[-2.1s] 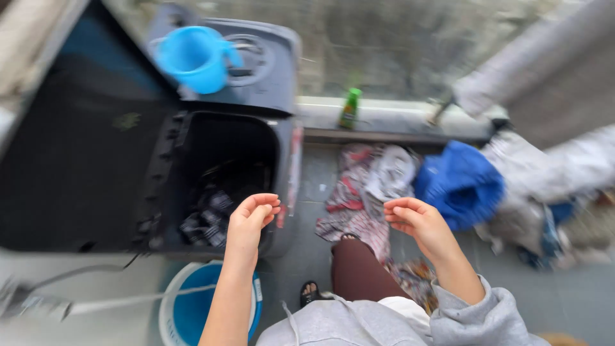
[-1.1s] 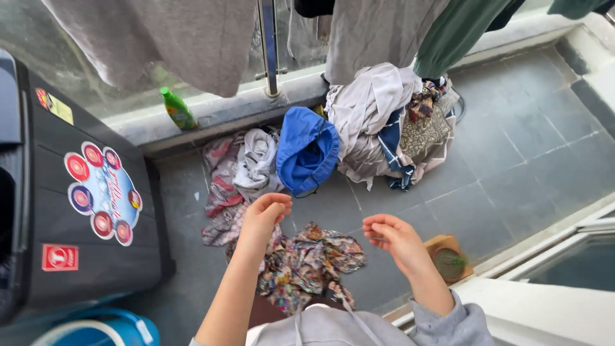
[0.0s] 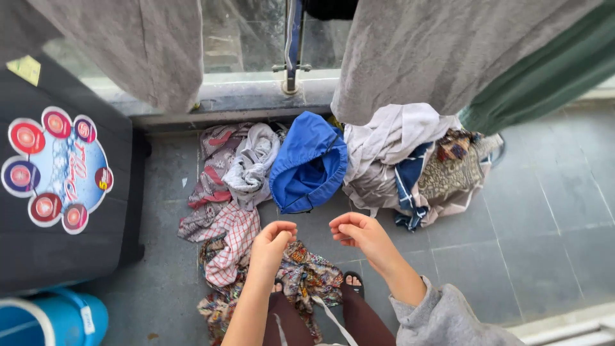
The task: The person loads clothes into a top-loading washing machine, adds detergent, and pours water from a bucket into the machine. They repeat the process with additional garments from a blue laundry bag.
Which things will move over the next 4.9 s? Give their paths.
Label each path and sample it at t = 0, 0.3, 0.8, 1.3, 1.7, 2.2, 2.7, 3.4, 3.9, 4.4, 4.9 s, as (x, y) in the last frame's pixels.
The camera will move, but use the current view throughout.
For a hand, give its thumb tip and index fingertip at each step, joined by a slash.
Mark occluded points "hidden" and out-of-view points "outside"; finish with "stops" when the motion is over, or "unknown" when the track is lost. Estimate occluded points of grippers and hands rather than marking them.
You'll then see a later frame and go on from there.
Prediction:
blue drawstring laundry bag: (307, 163) (307, 163) (307, 163) (315, 169) (314, 166) (320, 169) (317, 169) (315, 178) (318, 171) (298, 197) (298, 197)
grey garment: hidden hidden hidden hidden hidden hidden hidden hidden (328, 167) (310, 154) (205, 187)
left hand: (287, 235)/(297, 228) (309, 230)/(314, 222) (301, 197)/(306, 192) (313, 201)/(316, 186) (304, 200)/(305, 200) (312, 198)/(318, 197) (312, 202)/(317, 202) (314, 205)/(319, 206) (313, 193)/(318, 191) (307, 154)/(305, 152) (165, 196)/(164, 175)
right hand: (341, 228)/(330, 228) (348, 214)/(340, 216) (319, 181)/(312, 177) (335, 178)/(330, 165) (328, 162)/(328, 161) (327, 169)/(327, 170) (311, 176)/(316, 176) (314, 176)/(318, 176) (331, 171)/(330, 168) (309, 161)/(309, 152) (242, 202)/(219, 171)

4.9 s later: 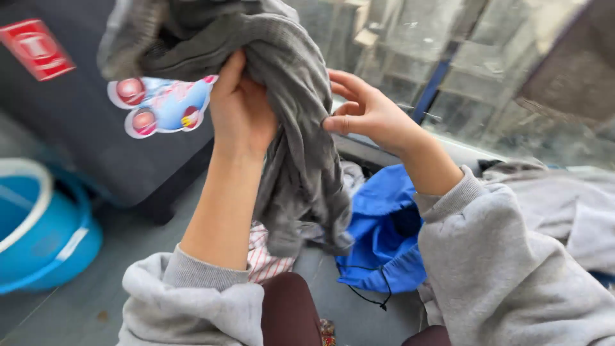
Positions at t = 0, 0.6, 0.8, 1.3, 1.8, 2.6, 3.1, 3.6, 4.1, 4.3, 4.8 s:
grey garment: (283, 115) outside outside outside outside (20, 20) (30, 27) stops
left hand: (240, 50)/(257, 34) outside unknown
right hand: (327, 124)/(320, 72) outside unknown

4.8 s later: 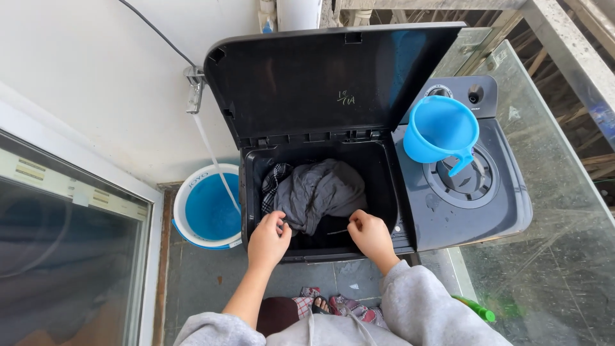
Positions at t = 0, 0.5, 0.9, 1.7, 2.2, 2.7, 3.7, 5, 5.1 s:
left hand: (286, 226)/(285, 218) (286, 229)/(285, 221) (285, 229)/(285, 222) (254, 234)/(264, 224) (131, 248)/(143, 240) (114, 222)/(153, 234) (150, 253)/(155, 245) (110, 218)/(113, 239) (111, 220)/(113, 240)
right hand: (353, 224)/(350, 223) (352, 225)/(350, 227) (353, 226)/(351, 229) (317, 216)/(308, 216) (220, 238)/(215, 200) (146, 201)/(159, 176) (165, 198)/(163, 186) (207, 202)/(188, 214) (207, 204)/(187, 214)

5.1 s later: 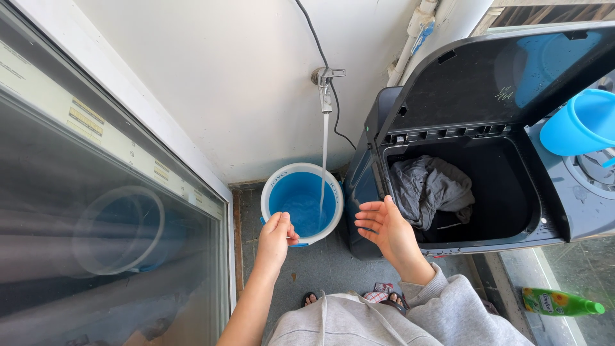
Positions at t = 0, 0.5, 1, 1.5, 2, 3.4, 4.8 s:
left hand: (285, 214)/(292, 233) (293, 209)/(293, 208) (292, 178)/(294, 178) (278, 191)/(281, 191) (286, 196)/(290, 196) (368, 217)/(367, 201) (350, 230)/(347, 214)
right hand: (391, 196)/(362, 207) (377, 169)/(359, 178) (341, 104)/(347, 80) (342, 100)/(348, 75) (341, 120)/(351, 98) (459, 187)/(440, 179) (440, 199)/(424, 193)

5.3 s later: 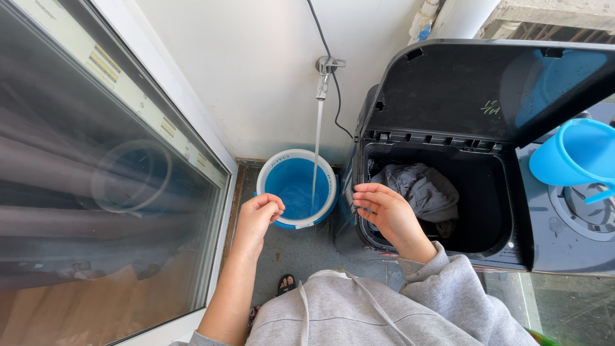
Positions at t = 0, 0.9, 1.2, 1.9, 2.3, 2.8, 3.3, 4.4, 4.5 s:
left hand: (278, 209)/(286, 207) (290, 199)/(299, 202) (301, 203)/(307, 201) (297, 208)/(299, 205) (294, 203)/(293, 206) (284, 201)/(285, 200) stops
right hand: (369, 194)/(357, 188) (373, 202)/(360, 195) (378, 204)/(366, 197) (373, 207)/(361, 201) (368, 207)/(357, 202) (365, 206)/(352, 201) stops

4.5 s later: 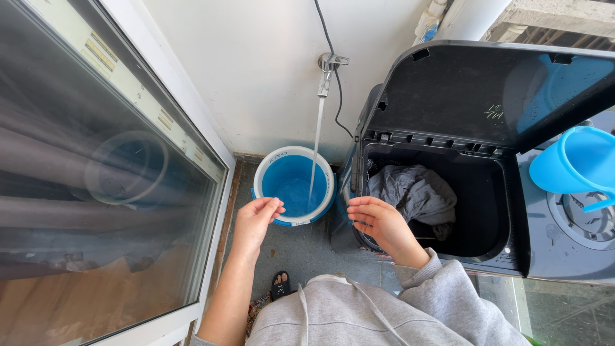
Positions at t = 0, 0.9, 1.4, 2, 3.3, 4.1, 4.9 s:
left hand: (278, 200)/(282, 200) (284, 211)/(284, 208) (283, 208)/(281, 207) (277, 204)/(278, 202) (280, 200)/(282, 202) (278, 204)/(280, 207) (279, 207)/(280, 210)

